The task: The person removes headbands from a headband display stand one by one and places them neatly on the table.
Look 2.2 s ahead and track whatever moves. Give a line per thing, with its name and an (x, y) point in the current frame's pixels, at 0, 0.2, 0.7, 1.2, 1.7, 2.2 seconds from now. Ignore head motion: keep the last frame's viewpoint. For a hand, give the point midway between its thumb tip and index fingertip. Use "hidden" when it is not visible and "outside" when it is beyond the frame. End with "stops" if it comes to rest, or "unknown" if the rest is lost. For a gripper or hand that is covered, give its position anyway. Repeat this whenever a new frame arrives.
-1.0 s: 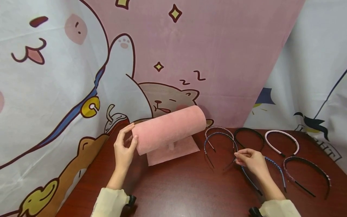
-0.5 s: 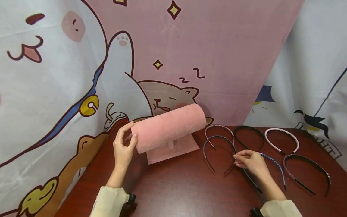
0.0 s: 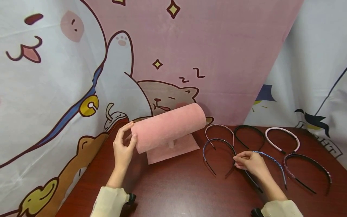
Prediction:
dark blue beaded headband: (218, 139) (218, 139) (216, 143) (215, 146) (216, 149) (215, 150)

